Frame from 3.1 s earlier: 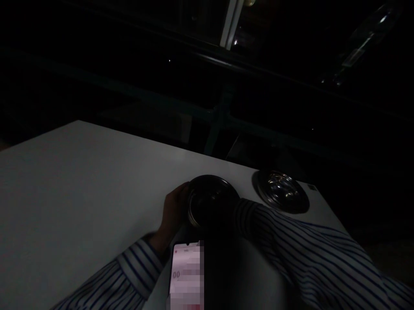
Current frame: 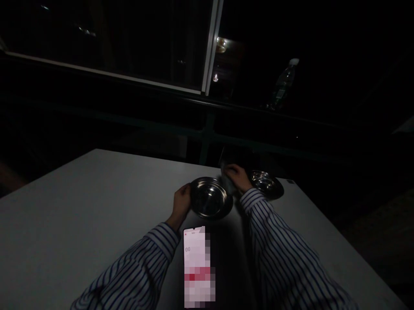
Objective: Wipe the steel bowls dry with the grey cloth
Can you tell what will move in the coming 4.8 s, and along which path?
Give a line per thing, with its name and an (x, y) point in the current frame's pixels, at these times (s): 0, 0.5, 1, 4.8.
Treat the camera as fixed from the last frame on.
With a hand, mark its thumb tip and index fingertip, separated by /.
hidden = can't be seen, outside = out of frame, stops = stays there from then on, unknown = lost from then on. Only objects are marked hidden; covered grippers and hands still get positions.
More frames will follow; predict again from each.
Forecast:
grey cloth: (226, 178) (203, 211) (200, 208) (192, 210)
right hand: (224, 171)/(221, 169) (203, 205)/(199, 201) (190, 200)/(190, 197) (185, 201)/(184, 195)

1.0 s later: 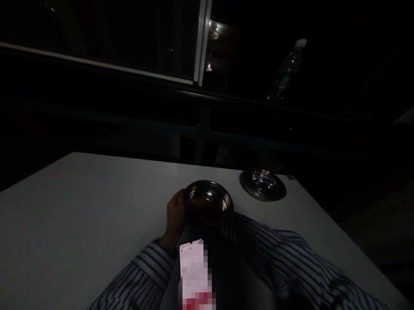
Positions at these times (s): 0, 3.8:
grey cloth: (197, 215) (188, 218)

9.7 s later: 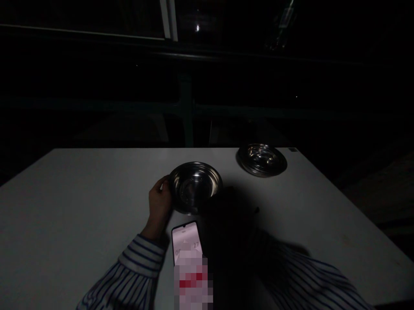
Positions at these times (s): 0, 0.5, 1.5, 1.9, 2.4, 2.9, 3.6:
grey cloth: (225, 203) (227, 204) (226, 203) (230, 198) (226, 204) (225, 201) (225, 186)
left hand: (168, 180)/(171, 176) (169, 180)/(171, 176) (171, 179)/(174, 176) (172, 180)/(176, 177) (174, 181)/(180, 178) (177, 183)/(181, 177) (178, 184)/(182, 177)

